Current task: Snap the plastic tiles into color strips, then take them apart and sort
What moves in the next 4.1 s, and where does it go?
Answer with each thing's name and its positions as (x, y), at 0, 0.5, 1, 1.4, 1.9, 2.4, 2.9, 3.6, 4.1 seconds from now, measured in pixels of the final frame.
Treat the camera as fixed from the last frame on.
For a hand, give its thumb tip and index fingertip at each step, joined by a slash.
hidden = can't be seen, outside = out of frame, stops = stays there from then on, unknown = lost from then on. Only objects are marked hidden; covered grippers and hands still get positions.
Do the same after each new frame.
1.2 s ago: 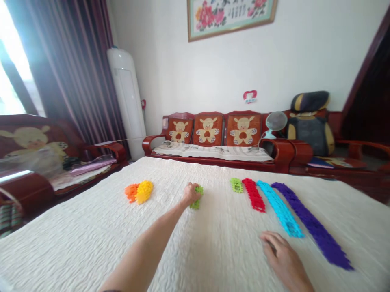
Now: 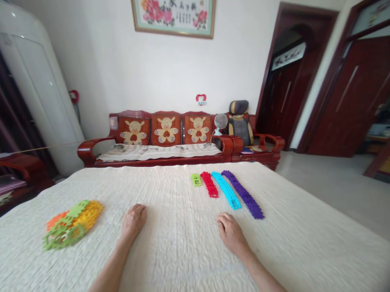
stack of light blue tiles: (233, 200) (226, 190) (227, 190) (223, 191) (178, 201) (180, 206) stops
bunch of purple tiles: (246, 197) (246, 197) (246, 197) (246, 197) (246, 197) (247, 199) (224, 194) (170, 221) (170, 221)
left hand: (144, 210)/(147, 209) (144, 209)/(146, 208) (144, 209)/(146, 208) (144, 209)/(146, 208) (143, 204)/(144, 201) stops
right hand: (223, 224)/(217, 224) (221, 194)/(228, 184) (224, 193)/(228, 189) (220, 195)/(222, 190) (175, 206)/(177, 196) (238, 190)/(246, 184) (218, 196)/(220, 190) (223, 204)/(232, 197) (226, 213)/(229, 207)

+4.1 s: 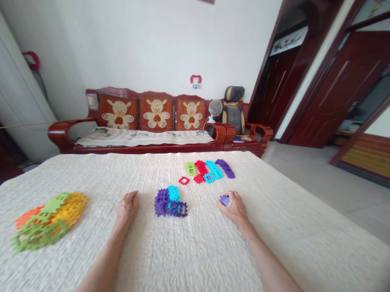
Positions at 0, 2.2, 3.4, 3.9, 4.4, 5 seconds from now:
small stack of green tiles: (191, 169) (191, 169) (191, 169) (191, 169) (183, 167) (182, 166)
bunch of red tiles: (200, 171) (200, 171) (199, 171) (192, 179) (161, 200) (161, 200)
right hand: (221, 201)/(224, 195) (225, 172)/(228, 169) (196, 168)/(202, 166) (190, 175)/(191, 173) (178, 169)/(180, 164) (184, 171)/(183, 169)

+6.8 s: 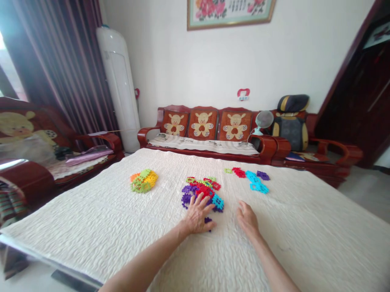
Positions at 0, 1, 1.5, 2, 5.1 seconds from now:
small stack of green tiles: (202, 182) (202, 182) (202, 182) (191, 174) (191, 172)
bunch of purple tiles: (195, 203) (191, 197) (184, 198) (184, 203) (159, 195)
small bunch of purple tiles: (263, 175) (263, 175) (263, 175) (263, 175) (236, 173)
bunch of red tiles: (204, 191) (189, 180) (211, 184) (214, 184) (214, 184)
left hand: (215, 226)/(216, 206) (188, 186)/(188, 184) (218, 195)/(219, 185) (190, 188)/(194, 185) (209, 198)/(214, 195)
right hand: (239, 208)/(238, 202) (240, 215)/(236, 214) (240, 215)/(236, 216) (240, 215)/(237, 216) (236, 168)/(238, 171)

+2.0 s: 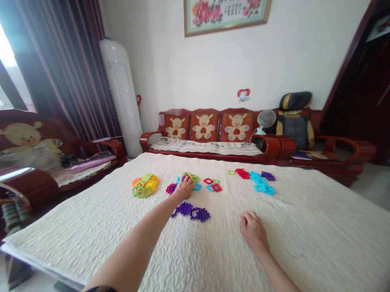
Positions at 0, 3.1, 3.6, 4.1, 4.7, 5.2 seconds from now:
bunch of light blue tiles: (262, 184) (262, 184) (262, 184) (262, 184) (235, 186) (205, 186)
bunch of purple tiles: (186, 207) (160, 200) stops
small bunch of purple tiles: (268, 176) (238, 174) (232, 176) (232, 176) (226, 185) hidden
bunch of red tiles: (213, 187) (213, 187) (213, 187) (213, 187) (217, 186) (196, 176)
left hand: (191, 191)/(196, 189) (212, 202)/(216, 198) (212, 201)/(218, 197) (210, 201)/(218, 197) (207, 197)/(212, 197) (213, 203)/(218, 205)
right hand: (245, 219)/(241, 220) (238, 169)/(241, 173) (221, 170)/(223, 172) (254, 174)/(253, 176) (239, 181)/(238, 181) (217, 173)/(214, 175)

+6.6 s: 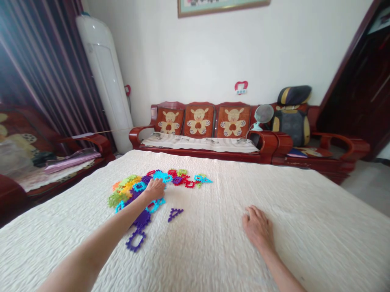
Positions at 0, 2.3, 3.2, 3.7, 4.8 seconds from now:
bunch of light blue tiles: (161, 178) (139, 185) (139, 185) (139, 185) (151, 177)
bunch of purple tiles: (140, 219) (132, 223) (109, 225) (104, 221) (115, 204)
left hand: (166, 190)/(165, 190) (156, 207)/(159, 200) (132, 197)/(134, 194) (124, 201)/(125, 193) (152, 186)/(153, 179)
right hand: (248, 215)/(247, 209) (247, 224)/(246, 217) (238, 233)/(238, 226) stops

